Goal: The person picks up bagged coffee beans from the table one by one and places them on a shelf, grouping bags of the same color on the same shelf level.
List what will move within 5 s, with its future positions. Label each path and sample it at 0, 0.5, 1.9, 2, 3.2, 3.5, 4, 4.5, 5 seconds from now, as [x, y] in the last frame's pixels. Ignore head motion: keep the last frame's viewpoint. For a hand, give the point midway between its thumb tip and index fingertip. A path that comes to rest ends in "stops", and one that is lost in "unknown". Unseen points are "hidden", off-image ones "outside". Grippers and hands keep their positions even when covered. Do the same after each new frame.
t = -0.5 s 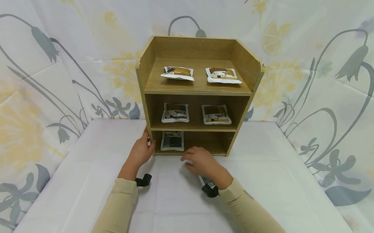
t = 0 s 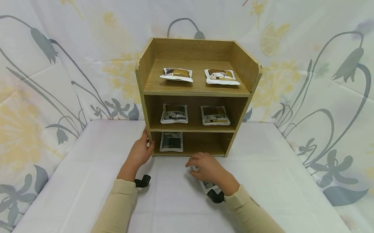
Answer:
dark green and white coffee bag: [207, 177] [207, 177] [210, 176] [209, 176] [209, 170] [209, 170] [208, 161] [207, 153] [207, 150]
right hand: [189, 169] [196, 173] [209, 183] [210, 182] [210, 173] [210, 170] [211, 162] [212, 153] [212, 152]

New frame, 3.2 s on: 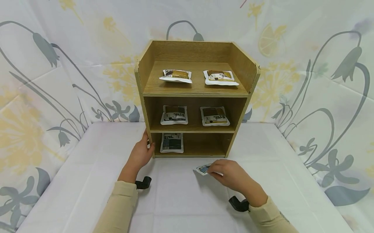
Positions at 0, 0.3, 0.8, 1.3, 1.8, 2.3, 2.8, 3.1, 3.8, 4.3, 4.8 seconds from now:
dark green and white coffee bag: [207, 170] [206, 169] [206, 161] [206, 154] [207, 152] [206, 151] [206, 148] [207, 146] [207, 143] stops
right hand: [210, 174] [210, 170] [211, 162] [212, 153] [212, 153] [209, 154] [204, 154] stops

